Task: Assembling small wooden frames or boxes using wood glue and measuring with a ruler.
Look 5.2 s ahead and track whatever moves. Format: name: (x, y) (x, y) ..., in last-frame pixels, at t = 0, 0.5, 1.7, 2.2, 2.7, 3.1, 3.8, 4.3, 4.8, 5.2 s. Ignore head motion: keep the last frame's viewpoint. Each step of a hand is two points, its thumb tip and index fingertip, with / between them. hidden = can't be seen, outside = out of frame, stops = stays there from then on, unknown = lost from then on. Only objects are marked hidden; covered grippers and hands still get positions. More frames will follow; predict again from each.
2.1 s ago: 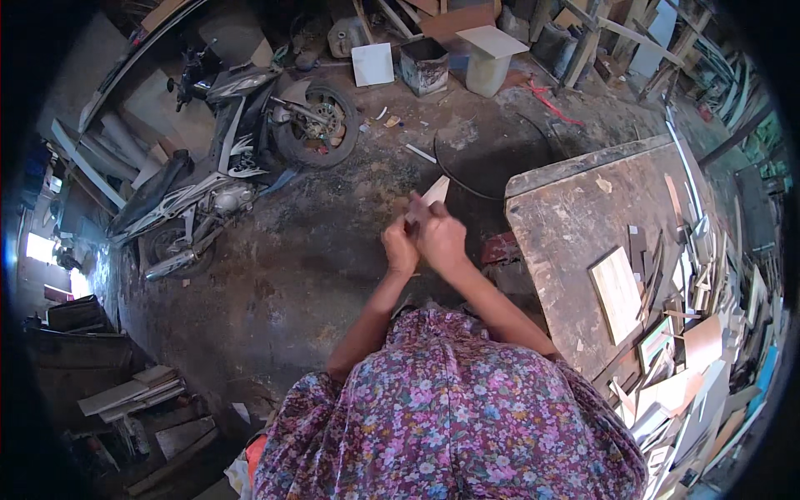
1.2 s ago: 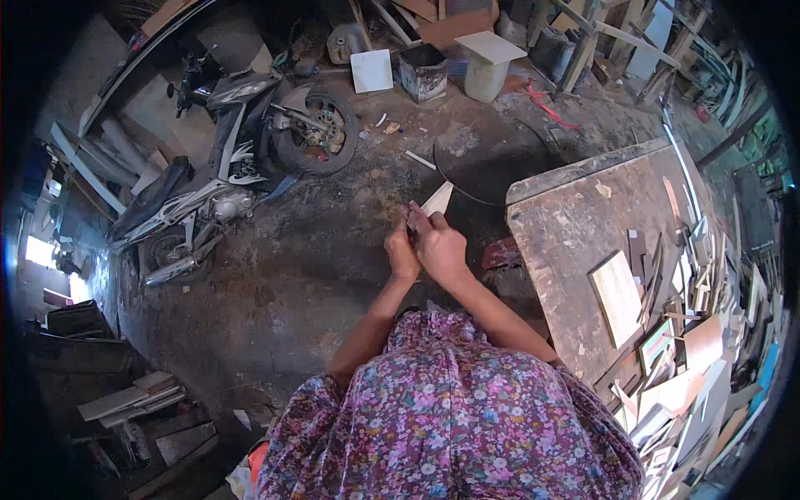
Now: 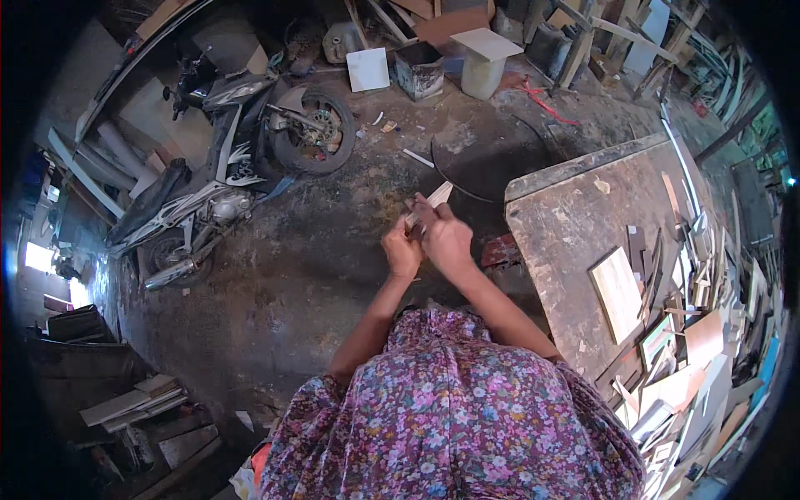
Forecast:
small light wooden board: (434, 201) (431, 219) (469, 217) (479, 226) (471, 239) (468, 239) (477, 219) (475, 228) (477, 238) (477, 239)
folded piece of sandpaper: (419, 211) (450, 180) (457, 228) (465, 237) (483, 224) (478, 227) (467, 235) (477, 227) (495, 216) (493, 217)
left hand: (424, 220)/(414, 214) (413, 231)/(410, 223) (448, 236)/(447, 227) (467, 244)/(460, 237) (465, 247)/(459, 238) (465, 241)/(456, 235) (464, 241)/(460, 233) (467, 238)/(461, 233) (470, 242)/(465, 233) (472, 242)/(464, 234)
right hand: (425, 226)/(419, 201) (448, 192)/(449, 173) (459, 232)/(455, 214) (470, 248)/(465, 233) (487, 232)/(478, 218) (481, 231)/(472, 218) (475, 240)/(465, 224) (479, 236)/(473, 218) (497, 219)/(489, 202) (494, 221)/(486, 210)

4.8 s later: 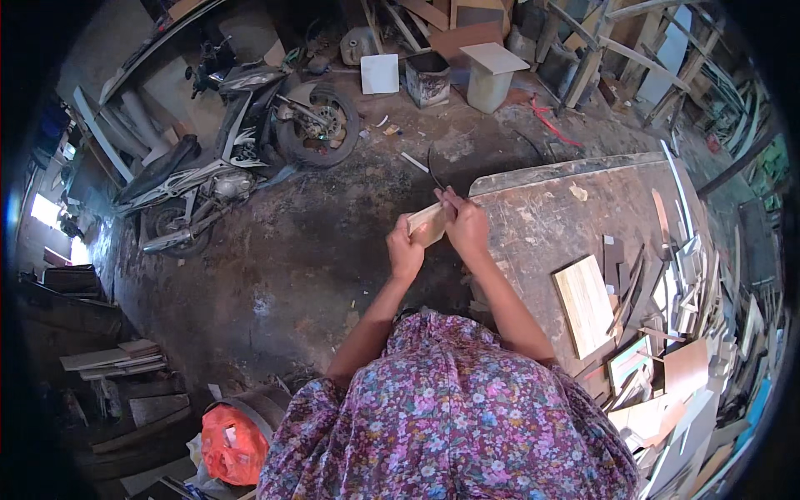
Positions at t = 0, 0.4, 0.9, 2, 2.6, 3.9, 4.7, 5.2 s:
small light wooden board: (428, 224) (429, 225) (427, 232) (433, 207) (422, 224) (422, 224) (421, 227) (427, 217)
folded piece of sandpaper: (445, 203) (444, 204) (442, 206) (413, 214) (442, 196) (442, 195) (439, 202) (413, 220)
right hand: (447, 206)/(441, 189) (444, 208)/(437, 197) (441, 211)/(436, 198) (418, 224)/(413, 206) (440, 205)/(436, 192) (446, 200)/(440, 188) (437, 209)/(432, 196) (421, 224)/(414, 211)

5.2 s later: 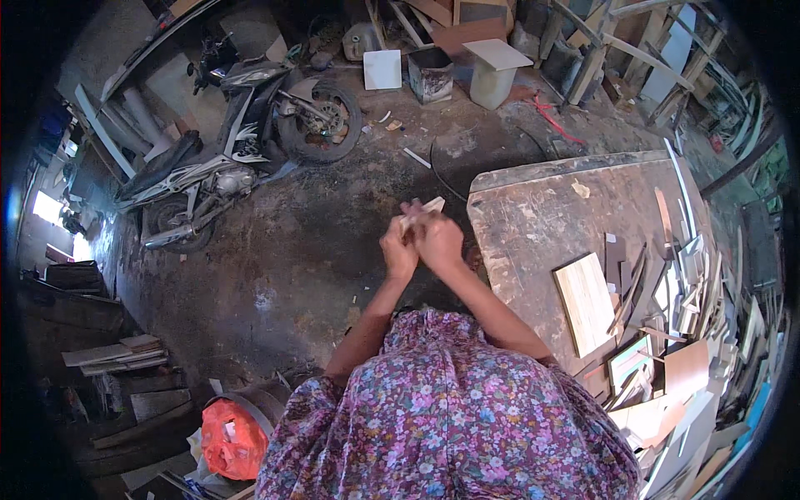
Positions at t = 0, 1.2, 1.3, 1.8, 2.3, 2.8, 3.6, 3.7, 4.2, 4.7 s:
small light wooden board: (428, 211) (426, 230) (426, 227) (429, 209) (421, 219) (423, 221) (420, 227) (429, 213) (428, 209) (419, 224)
folded piece of sandpaper: (414, 215) (432, 200) (425, 205) (407, 222) (425, 208) (429, 205) (424, 210) (405, 225) (404, 221) (433, 203)
right hand: (421, 219)/(415, 206) (434, 214)/(427, 196) (429, 213)/(423, 198) (413, 228)/(407, 214) (429, 212)/(423, 204) (430, 210)/(427, 199) (426, 215)/(418, 203) (411, 230)/(403, 217) (411, 226)/(402, 213) (434, 205)/(427, 192)

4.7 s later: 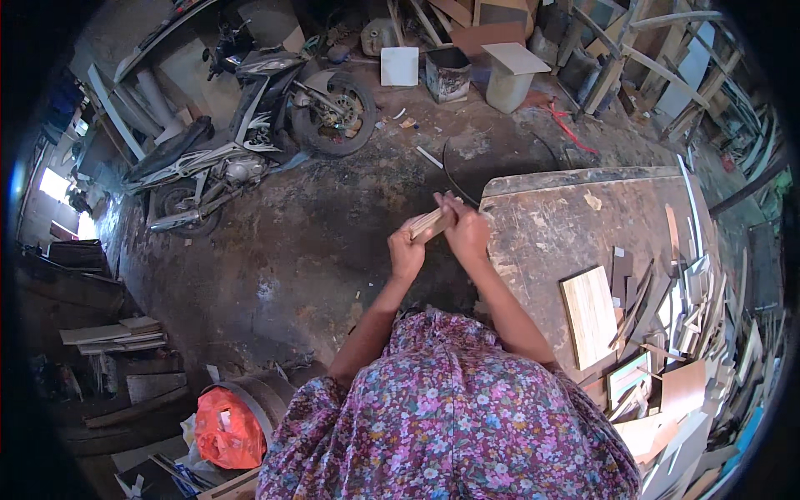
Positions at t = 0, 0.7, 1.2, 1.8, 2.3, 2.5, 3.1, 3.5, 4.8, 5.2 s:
small light wooden board: (429, 225) (440, 211) (428, 224) (439, 214) (440, 212) (432, 224) (441, 210) (439, 209) (429, 221) (429, 221)
folded piece of sandpaper: (445, 205) (415, 220) (443, 204) (422, 217) (416, 221) (448, 202) (416, 217) (419, 215) (424, 221) (423, 222)
left hand: (425, 227)/(426, 219) (421, 226)/(421, 218) (425, 228)/(423, 216) (424, 229)/(423, 218) (423, 229)/(422, 219) (428, 228)/(426, 216) (420, 229)/(421, 218) (421, 228)/(419, 217) (425, 235)/(418, 235) (427, 237)/(419, 240)
right hand: (445, 207)/(439, 193) (422, 227)/(418, 215) (443, 205)/(438, 192) (428, 223)/(422, 211) (422, 226)/(416, 213) (451, 204)/(445, 195) (421, 226)/(418, 214) (425, 222)/(420, 207) (431, 230)/(427, 215) (429, 229)/(423, 215)

